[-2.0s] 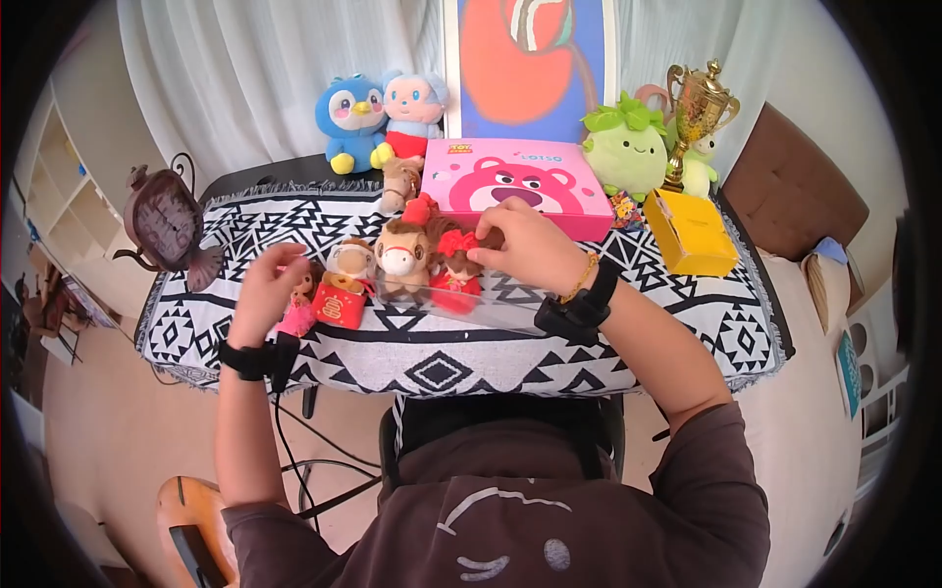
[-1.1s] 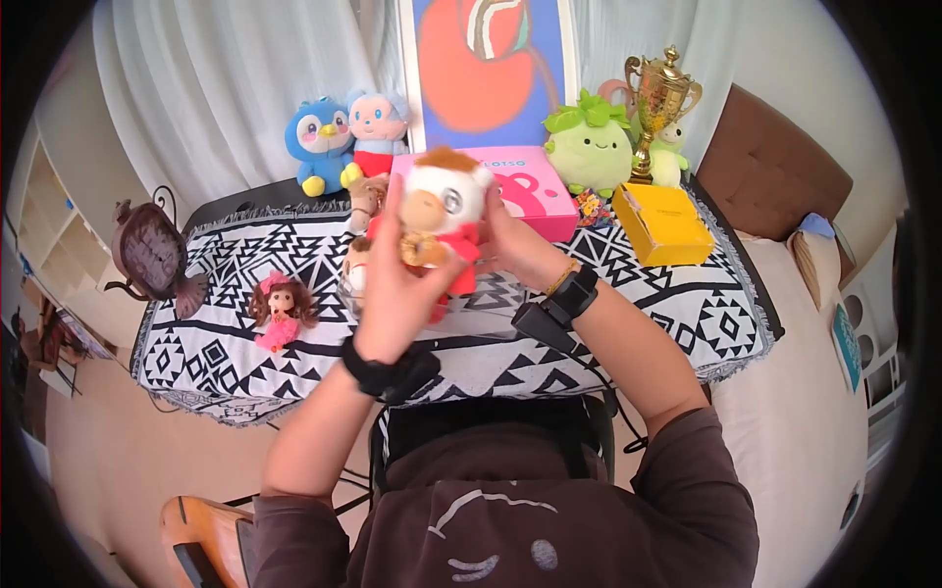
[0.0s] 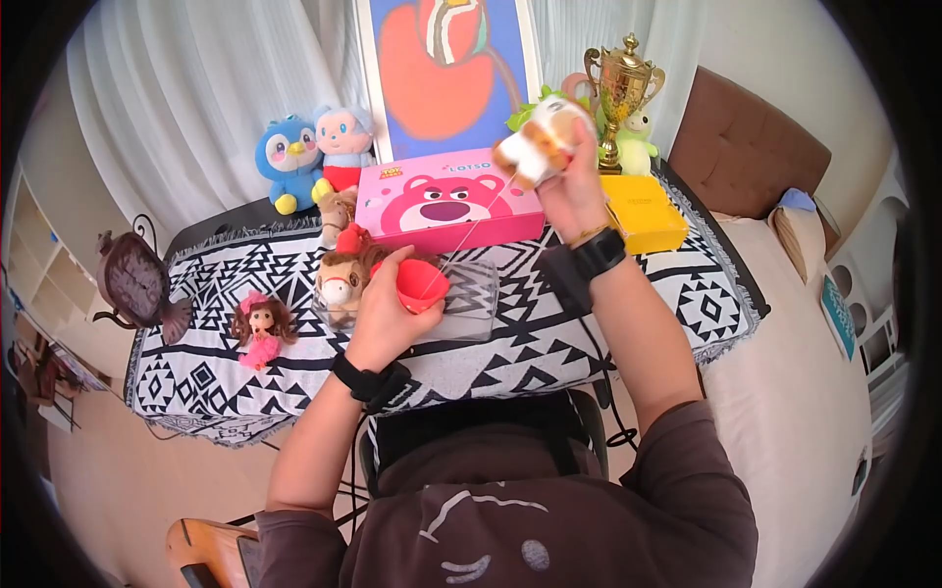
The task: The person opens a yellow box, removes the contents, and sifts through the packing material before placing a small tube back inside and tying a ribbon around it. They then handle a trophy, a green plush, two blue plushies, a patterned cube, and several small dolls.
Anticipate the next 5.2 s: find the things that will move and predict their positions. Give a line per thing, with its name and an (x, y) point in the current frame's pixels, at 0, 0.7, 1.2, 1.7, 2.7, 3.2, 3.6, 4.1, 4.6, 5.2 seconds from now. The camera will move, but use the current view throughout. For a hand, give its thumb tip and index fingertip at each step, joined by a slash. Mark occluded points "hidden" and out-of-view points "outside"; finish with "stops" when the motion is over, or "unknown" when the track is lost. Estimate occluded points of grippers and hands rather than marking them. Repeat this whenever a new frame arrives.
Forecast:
white horse plush with gold coin: (542, 141) (440, 221) (498, 164) (437, 225) (453, 273) (436, 274) (420, 275) (437, 291) stops
red toy pouch: (421, 285) (430, 279) (429, 275) (445, 287) (449, 313) (439, 314) (435, 319) stops
doll in pink dress: (261, 326) (261, 326) (261, 326) (261, 326) (261, 326) (261, 326) (259, 316) (258, 302) (441, 261) (464, 265)
left hand: (438, 303)/(409, 248) (458, 292)/(413, 226) (446, 299)/(415, 231) (459, 279)/(420, 218) (382, 273)/(389, 266) (386, 281)/(395, 261) (284, 293)/(270, 267) (261, 305)/(245, 274) (453, 239)/(407, 208) (451, 247)/(456, 211)
right hand: (578, 120)/(543, 115) (449, 208)/(439, 194) (535, 147)/(501, 140) unknown

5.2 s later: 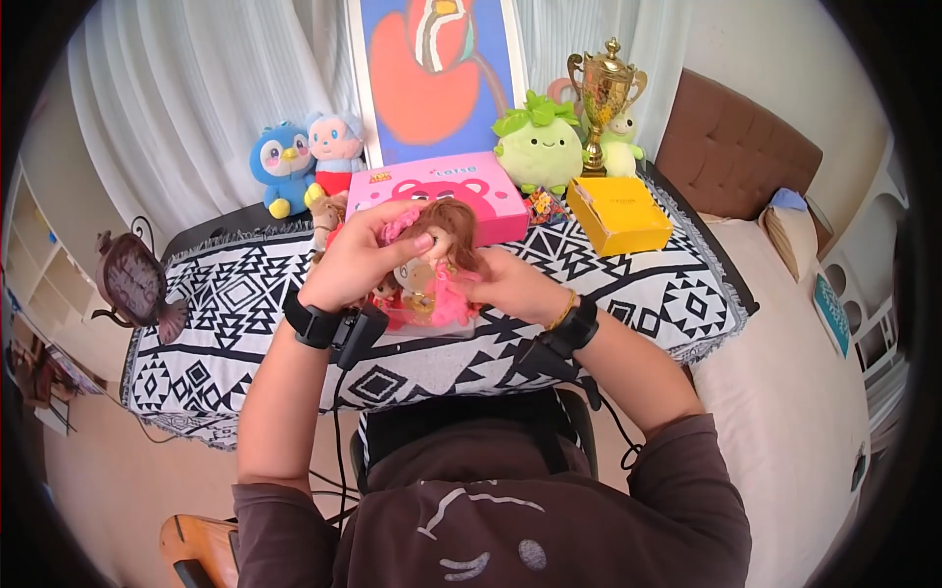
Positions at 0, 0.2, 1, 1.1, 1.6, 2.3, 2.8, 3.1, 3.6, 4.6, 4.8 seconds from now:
doll in pink dress: (442, 260) (442, 252) (448, 271) (450, 272) (463, 272) (463, 274) (457, 280) stops
clear plastic tray: (412, 325) (412, 325) (412, 325) (412, 325) (412, 325) (412, 325) (412, 325) (412, 325) (412, 325) (412, 325) (392, 320)
left hand: (430, 243)/(436, 210) (432, 236)/(431, 207) (447, 260)/(452, 221) (450, 267)/(459, 226) (462, 270)/(474, 238) (451, 279)/(456, 258) (368, 242)/(368, 224) (299, 285)/(297, 276) (309, 300)/(314, 290) (308, 299)/(313, 292) (309, 300)/(314, 300)
right hand: (450, 286)/(432, 279) (450, 273)/(442, 256) (449, 297)/(442, 282) (451, 298)/(442, 272) (463, 289)/(470, 272) (457, 290)/(465, 254) (457, 297)/(465, 262) (492, 252)/(520, 224) (476, 288)/(489, 300) (496, 280)/(506, 281) (496, 290)/(498, 300)

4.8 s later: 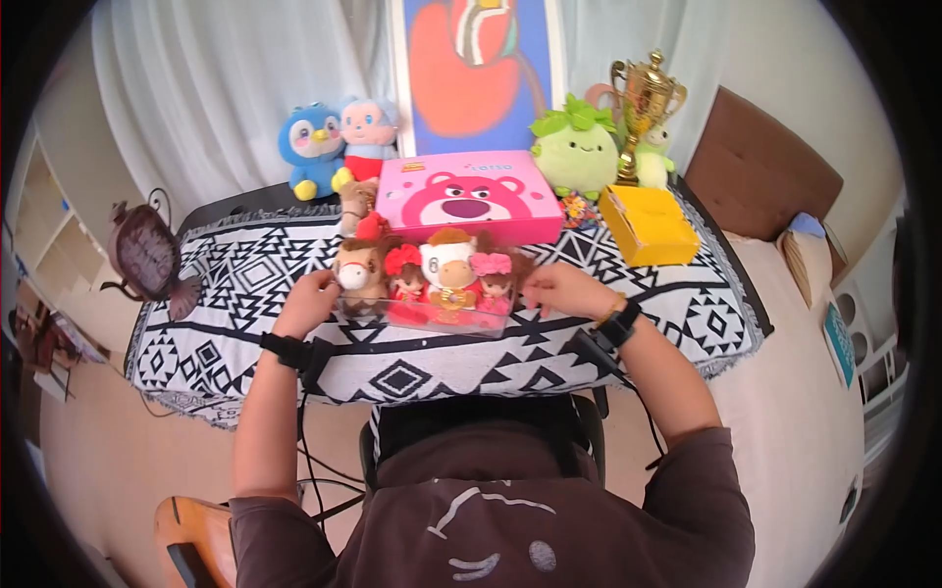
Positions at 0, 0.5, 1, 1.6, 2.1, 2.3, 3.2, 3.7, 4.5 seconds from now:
white horse plush with gold coin: (450, 270) (427, 270) (245, 217) (282, 209) (292, 209) stops
red toy pouch: (449, 315) (426, 315) (247, 265) hidden hidden hidden hidden hidden hidden
doll in pink dress: (496, 282) (478, 287) (292, 225) (312, 207) stops
doll in red dress: (406, 284) (369, 283) (211, 234) (257, 219) (270, 222) stops
brown horse plush with red hat: (359, 268) (322, 265) (188, 233) (232, 219) (243, 221) stops
clear plastic tray: (422, 315) (379, 319) (233, 266) (269, 233) (281, 238) stops
teapot-shaped metal clock: (146, 254) (146, 254) (146, 254) (146, 254) (146, 254) (146, 254) (148, 253) (148, 252) (202, 152)
left hand: (334, 287)/(339, 287) (300, 283)/(310, 286) (177, 258)/(189, 258) (217, 250)/(218, 248) (222, 237)/(225, 246) (188, 235)/(190, 237) (131, 246)/(108, 241) (127, 246)/(113, 239) (183, 148)/(169, 130)
right hand: (529, 292)/(529, 302) (506, 323)/(494, 327) (472, 313)/(446, 306) (505, 272)/(483, 271) (493, 267)/(474, 266) (496, 268)/(475, 267) (507, 281)/(487, 279) (506, 285)/(488, 286) (492, 258)/(474, 259)

